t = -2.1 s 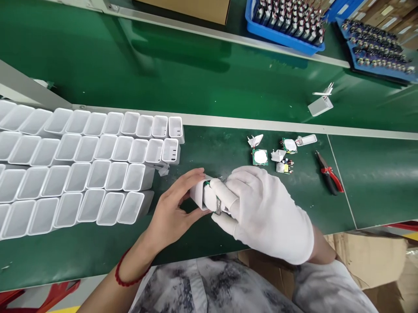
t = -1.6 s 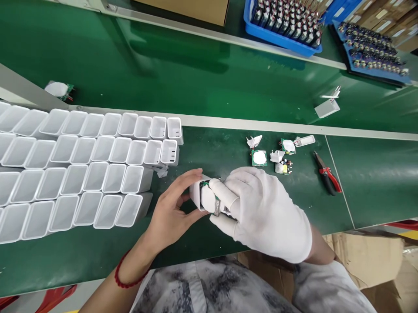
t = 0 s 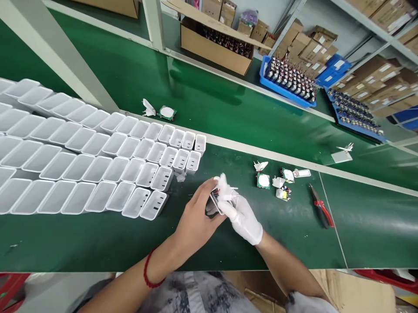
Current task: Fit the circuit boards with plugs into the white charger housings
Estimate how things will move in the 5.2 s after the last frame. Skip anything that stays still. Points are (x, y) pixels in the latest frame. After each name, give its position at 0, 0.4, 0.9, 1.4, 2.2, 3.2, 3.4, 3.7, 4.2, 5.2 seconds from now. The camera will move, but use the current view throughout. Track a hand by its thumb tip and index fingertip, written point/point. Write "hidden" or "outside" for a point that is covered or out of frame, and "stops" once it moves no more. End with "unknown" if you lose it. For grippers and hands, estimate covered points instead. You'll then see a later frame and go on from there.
white charger housing: (217, 201) (216, 204) (218, 203) (223, 205) (250, 143) (273, 122) stops
circuit board with plug: (222, 193) (221, 199) (225, 198) (241, 193) (269, 133) (284, 113) stops
white charger housing: (153, 205) (153, 205) (153, 205) (153, 205) (153, 205) (179, 229) (181, 226) (207, 212) (210, 195) (209, 208)
circuit board with plug: (167, 112) (167, 112) (167, 112) (167, 112) (167, 112) (237, 126) (247, 121) (242, 156) (235, 163) (231, 170)
left hand: (222, 209)/(220, 182) (220, 208)/(222, 185) (222, 206)/(224, 184) (226, 210)/(228, 179) (199, 213)/(200, 196) (171, 242)/(174, 253) (185, 242)/(180, 240) (213, 230)/(209, 194) (218, 211)/(211, 182) (210, 204)/(208, 193)
right hand: (219, 200)/(213, 178) (221, 200)/(215, 185) (224, 202)/(216, 184) (233, 199)/(229, 181) (255, 144)/(259, 135) (241, 139)/(239, 124) (246, 127)/(246, 120) (248, 151)/(241, 149) (245, 172)/(245, 135) (246, 179)/(252, 139)

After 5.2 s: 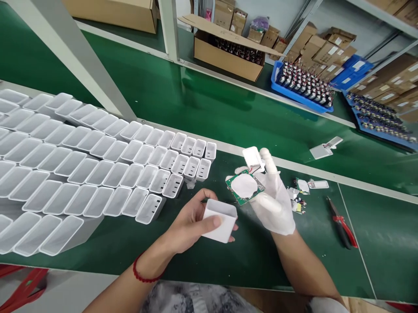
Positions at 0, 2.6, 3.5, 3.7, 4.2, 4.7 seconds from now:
white charger housing: (219, 221) (216, 205) (216, 202) (220, 200) (221, 200) (215, 205)
circuit board with plug: (244, 186) (226, 207) (220, 192) (219, 189) (232, 194) (226, 198)
left hand: (220, 217)/(218, 204) (224, 218)/(224, 189) (225, 208)/(214, 177) (226, 207)/(213, 174) (225, 206)/(220, 179) (220, 212)/(211, 186)
right hand: (259, 194)/(265, 149) (227, 225)/(227, 191) (221, 197)/(209, 182) (224, 193)/(210, 178) (223, 196)/(211, 184) (219, 211)/(208, 195)

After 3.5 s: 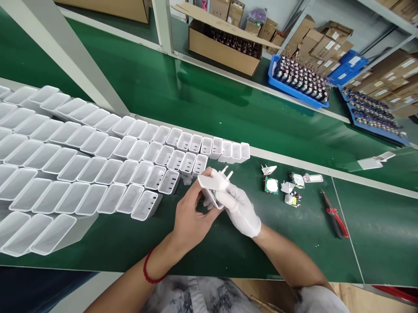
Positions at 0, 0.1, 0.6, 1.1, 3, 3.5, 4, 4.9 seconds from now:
white charger housing: (213, 197) (217, 195) (219, 196) (213, 201) (300, 125) (363, 164) stops
circuit board with plug: (216, 187) (216, 183) (229, 189) (223, 193) (319, 113) (379, 163) stops
white charger housing: hidden hidden hidden hidden (243, 173) (243, 173) (243, 173) (188, 204)
circuit board with plug: (271, 185) (271, 185) (271, 185) (271, 185) (271, 185) (271, 185) (273, 183) (228, 196)
left hand: (223, 203)/(211, 172) (223, 202)/(210, 170) (223, 202)/(217, 175) (217, 207)/(208, 182) unknown
right hand: (218, 193)/(206, 177) (221, 188)/(207, 174) (220, 191)/(209, 179) (216, 206)/(205, 191) (271, 129)/(278, 127) (284, 164)/(284, 157) (276, 186)/(265, 175) (229, 212)/(221, 178)

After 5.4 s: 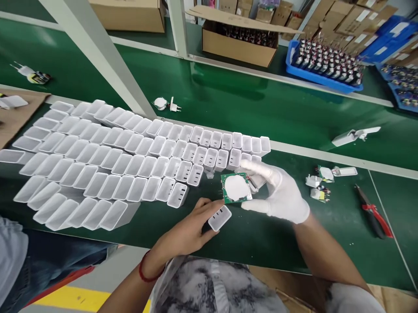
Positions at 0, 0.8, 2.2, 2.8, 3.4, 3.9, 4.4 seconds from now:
white charger housing: (219, 217) (230, 196) (225, 184) (237, 190) (230, 183) (235, 184) (270, 184)
circuit board with plug: (236, 188) (252, 195) (236, 181) (244, 183) (238, 174) (245, 175) (287, 159)
left hand: (217, 230)/(227, 202) (239, 202)/(242, 180) (240, 194)/(224, 169) (241, 193)/(236, 170) (233, 189)/(227, 166) (234, 190)/(231, 168) (260, 205)/(260, 173)
right hand: (241, 205)/(239, 166) (253, 203)/(260, 199) (227, 201)/(218, 172) (236, 189)/(225, 179) (233, 184)/(224, 180) (237, 179)/(224, 169) (273, 174)/(260, 171)

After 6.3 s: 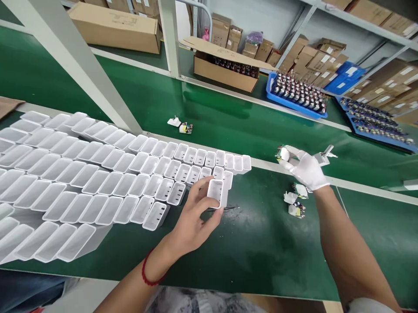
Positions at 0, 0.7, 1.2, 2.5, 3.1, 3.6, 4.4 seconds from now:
white charger housing: (216, 192) (207, 208) (218, 207) (216, 207) (220, 210) (228, 217) (227, 212)
circuit board with plug: (283, 155) (223, 215) (232, 208) (229, 208) (227, 205) (234, 205) (238, 203)
left hand: (217, 209)/(218, 211) (209, 219)/(206, 191) (219, 219)/(223, 194) (218, 218)/(223, 195) (223, 222)/(218, 196) (228, 219)/(229, 201) (228, 220)/(226, 196)
right hand: (279, 160)/(282, 149) (225, 225)/(227, 197) (231, 214)/(236, 209) (228, 213)/(231, 206) (230, 223)/(227, 187) (227, 211)/(222, 191) (230, 212)/(220, 194)

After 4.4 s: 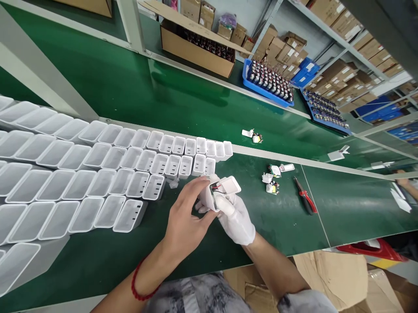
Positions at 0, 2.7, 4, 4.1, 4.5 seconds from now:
white charger housing: (213, 197) (303, 142) stops
circuit board with plug: (224, 187) (316, 134) stops
white charger housing: (210, 166) (197, 199) (186, 206) (190, 202) (199, 202)
circuit board with plug: (257, 137) (240, 172) (221, 193) (221, 194) (213, 202)
left hand: (214, 206)/(211, 182) (204, 210)/(189, 179) (200, 211)/(194, 185) (197, 214)/(195, 178) (207, 215)/(202, 182)
right hand: (216, 198)/(204, 182) (253, 179)/(244, 151) (233, 213)/(243, 147) (228, 213)/(245, 147) (216, 219)/(247, 152)

